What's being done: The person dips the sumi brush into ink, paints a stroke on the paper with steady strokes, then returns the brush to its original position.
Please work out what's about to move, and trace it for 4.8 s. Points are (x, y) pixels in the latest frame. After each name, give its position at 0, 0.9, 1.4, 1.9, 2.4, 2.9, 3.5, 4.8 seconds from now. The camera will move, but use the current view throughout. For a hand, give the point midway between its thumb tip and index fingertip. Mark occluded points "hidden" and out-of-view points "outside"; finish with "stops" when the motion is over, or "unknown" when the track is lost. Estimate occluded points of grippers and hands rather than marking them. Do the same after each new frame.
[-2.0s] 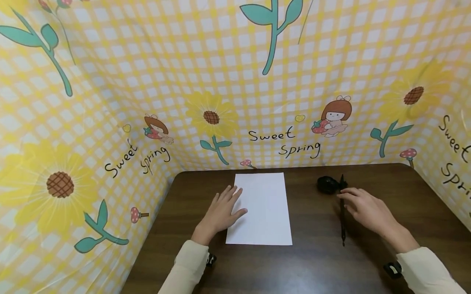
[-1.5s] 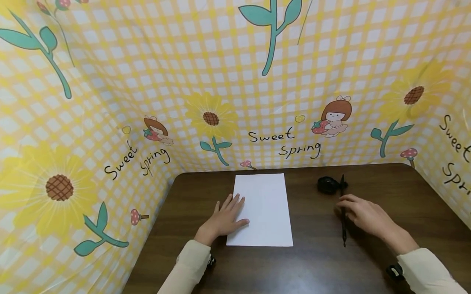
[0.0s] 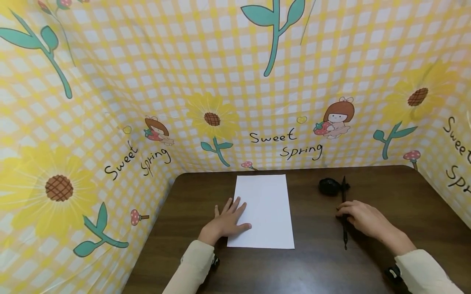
dark sumi brush: (344, 212) (344, 212) (343, 209) (342, 201) (340, 196) (339, 193) (344, 192) (349, 180)
right hand: (331, 217) (332, 218) (331, 215) (330, 207) (327, 203) (327, 200) (326, 192) (332, 178)

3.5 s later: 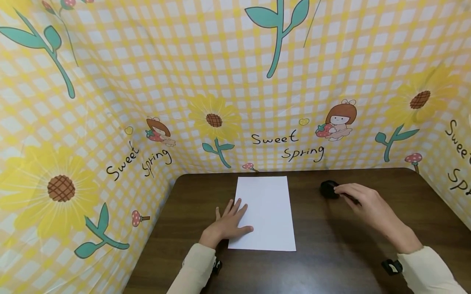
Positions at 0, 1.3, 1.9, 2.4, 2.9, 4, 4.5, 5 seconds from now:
dark sumi brush: (347, 194) (351, 182) (356, 180) (357, 182) (359, 183) (357, 181) (360, 178) (362, 182)
right hand: (328, 194) (335, 180) (338, 180) (339, 182) (341, 184) (339, 180) (342, 178) (345, 181)

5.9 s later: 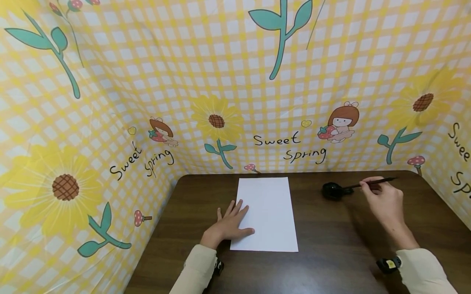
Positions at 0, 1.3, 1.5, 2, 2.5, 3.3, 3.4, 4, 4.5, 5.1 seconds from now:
dark sumi brush: (369, 183) (376, 184) (377, 184) (379, 184) (380, 184) (384, 185) (385, 186) (387, 184) (385, 188) (387, 189)
right hand: (352, 181) (362, 182) (363, 181) (364, 182) (367, 182) (371, 183) (372, 182) (372, 181) (370, 185) (373, 186)

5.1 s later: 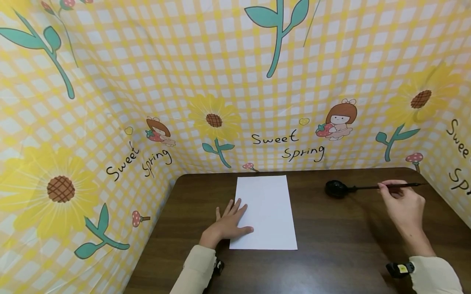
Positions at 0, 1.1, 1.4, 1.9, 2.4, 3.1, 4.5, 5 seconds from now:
dark sumi brush: (386, 187) (392, 189) (393, 189) (394, 189) (396, 189) (399, 186) (380, 175) (363, 175)
right hand: (371, 184) (377, 185) (377, 185) (379, 185) (381, 185) (383, 182) (363, 171) (348, 171)

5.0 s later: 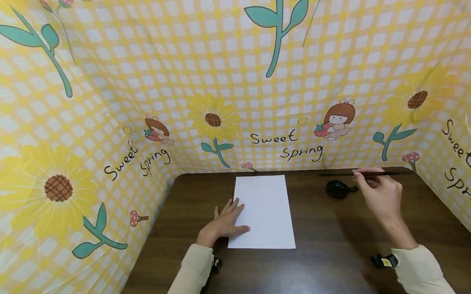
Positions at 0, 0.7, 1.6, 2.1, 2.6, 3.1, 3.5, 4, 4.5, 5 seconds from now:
dark sumi brush: (361, 174) (336, 177) (306, 184) (297, 187) (290, 189) (282, 192) (277, 194) (273, 196) (270, 197) (269, 201)
right hand: (346, 170) (323, 174) (295, 182) (285, 186) (278, 187) (271, 191) (266, 193) (261, 195) (258, 196) (257, 200)

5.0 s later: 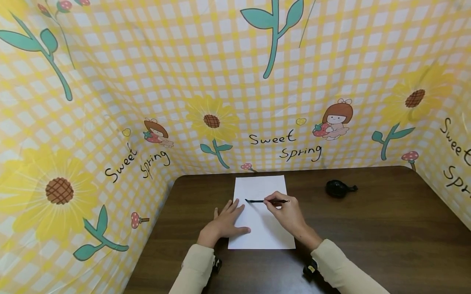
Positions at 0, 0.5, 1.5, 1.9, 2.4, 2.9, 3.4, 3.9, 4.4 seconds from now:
dark sumi brush: (268, 201) (266, 203) (267, 204) (268, 205) (270, 205) (272, 205) (274, 205) (277, 204) (280, 204)
right hand: (256, 200) (256, 203) (256, 204) (258, 205) (259, 205) (261, 205) (263, 205) (266, 205) (268, 204)

